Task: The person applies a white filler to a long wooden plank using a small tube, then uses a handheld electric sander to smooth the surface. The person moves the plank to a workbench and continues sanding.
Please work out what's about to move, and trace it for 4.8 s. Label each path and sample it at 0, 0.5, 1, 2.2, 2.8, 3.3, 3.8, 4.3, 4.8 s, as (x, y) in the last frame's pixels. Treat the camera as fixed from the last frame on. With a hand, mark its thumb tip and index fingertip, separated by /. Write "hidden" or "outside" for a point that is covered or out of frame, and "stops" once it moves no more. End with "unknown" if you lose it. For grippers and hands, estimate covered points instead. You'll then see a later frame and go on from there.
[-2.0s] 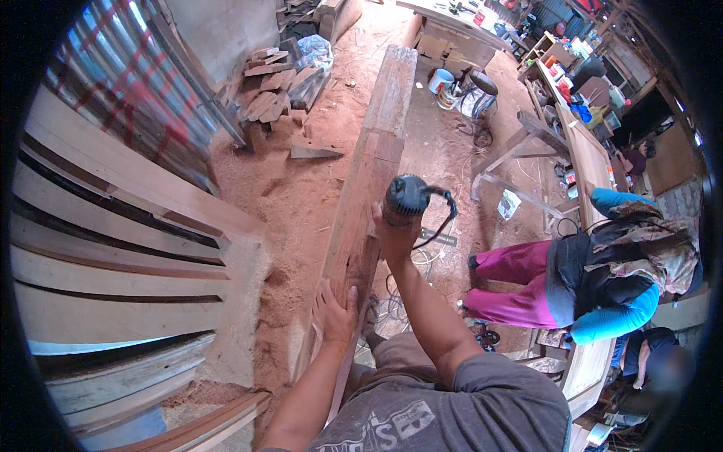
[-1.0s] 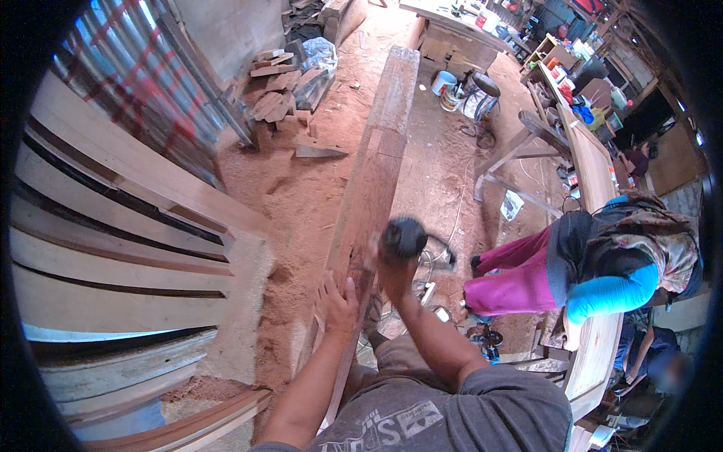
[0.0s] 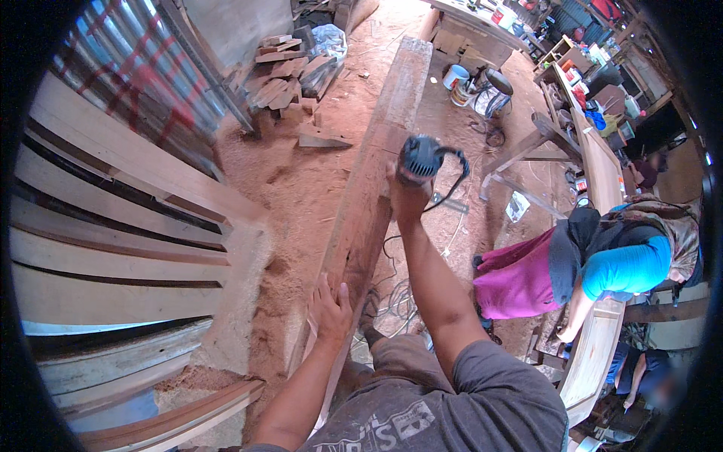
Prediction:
dark teal corded trim router: (418, 162) (423, 153) (377, 313) (417, 175) (364, 346) (382, 292) (395, 249) (409, 187) (384, 227)
left hand: (344, 285)/(323, 273) (343, 281)/(326, 273) (329, 342)/(308, 330) (331, 344)/(311, 332) (323, 339)/(310, 328) (325, 340)/(309, 328) (327, 342)/(311, 330) (325, 344)/(308, 332) (317, 340)/(300, 330)
right hand: (388, 169)/(410, 158) (399, 161)/(419, 152) (345, 322)/(364, 312) (388, 182)/(403, 179) (334, 346)/(348, 339) (347, 295)/(366, 288) (364, 255)/(389, 242) (380, 194)/(396, 188) (357, 239)/(385, 222)

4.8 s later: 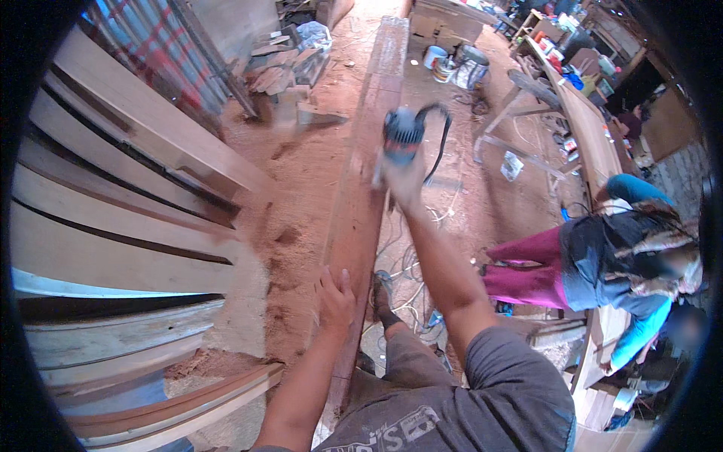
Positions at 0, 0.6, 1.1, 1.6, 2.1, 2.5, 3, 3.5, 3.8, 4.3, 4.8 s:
dark teal corded trim router: (401, 138) (376, 289) (398, 236) (408, 181) (416, 118) (399, 226) (373, 331) (389, 282) (398, 234) (408, 153) (366, 385)
left hand: (344, 273)/(325, 268) (340, 304)/(326, 296) (347, 301)/(330, 296) (347, 302)/(330, 296) (345, 307)/(327, 301) (344, 299)/(328, 293) (334, 331)/(322, 320) (338, 330)/(323, 321) (339, 332)/(323, 320) (335, 333)/(320, 324) (329, 328)/(324, 319)
right hand: (378, 150)/(401, 136) (348, 301)/(362, 285) (368, 246)/(380, 243) (378, 188)/(394, 180) (390, 125)/(407, 119) (376, 240)/(390, 227) (343, 335)/(357, 328) (356, 287)/(371, 280) (367, 245)/(379, 238) (377, 166)/(399, 157) (344, 369)/(355, 361)

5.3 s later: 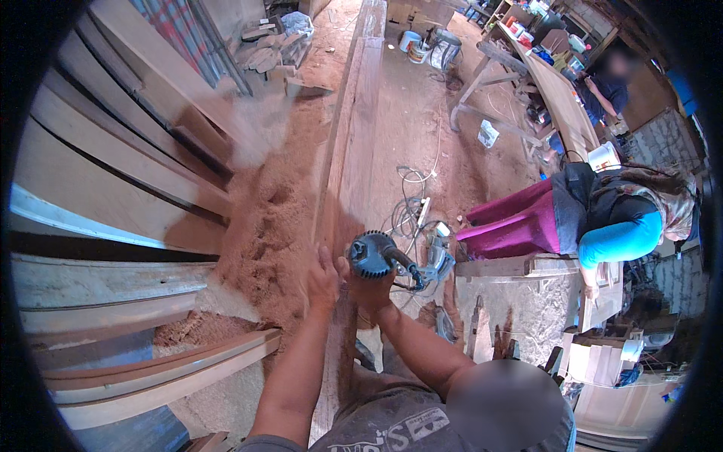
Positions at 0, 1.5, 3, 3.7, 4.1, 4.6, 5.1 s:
dark teal corded trim router: (372, 257) (380, 129) (368, 313) (376, 267) (376, 229) (374, 229) (367, 333)
right hand: (341, 263)/(351, 252) (356, 136)/(377, 126) (335, 317)/(348, 305) (343, 270)/(355, 262) (343, 240)/(353, 225) (345, 240)/(358, 235) (340, 325)/(361, 304)

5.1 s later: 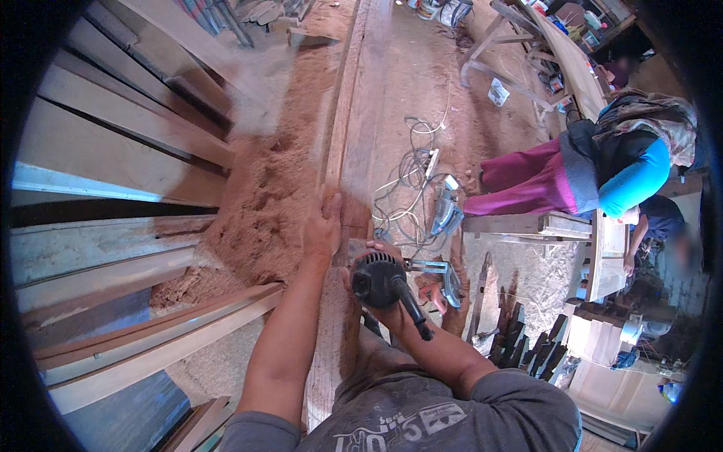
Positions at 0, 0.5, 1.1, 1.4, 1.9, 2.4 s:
dark teal corded trim router: (377, 279) (384, 178) (389, 112) (390, 72) (392, 28) outside
left hand: (339, 196)/(322, 187) (341, 197)/(321, 186) (341, 200)/(317, 189) (341, 202)/(319, 193) (342, 212)/(318, 202) (347, 221)/(321, 206)
right hand: (347, 271)/(371, 246) (353, 187)/(366, 173) (357, 121)/(370, 116) (358, 83)/(376, 76) (368, 37)/(389, 30) (383, 2)/(396, 2)

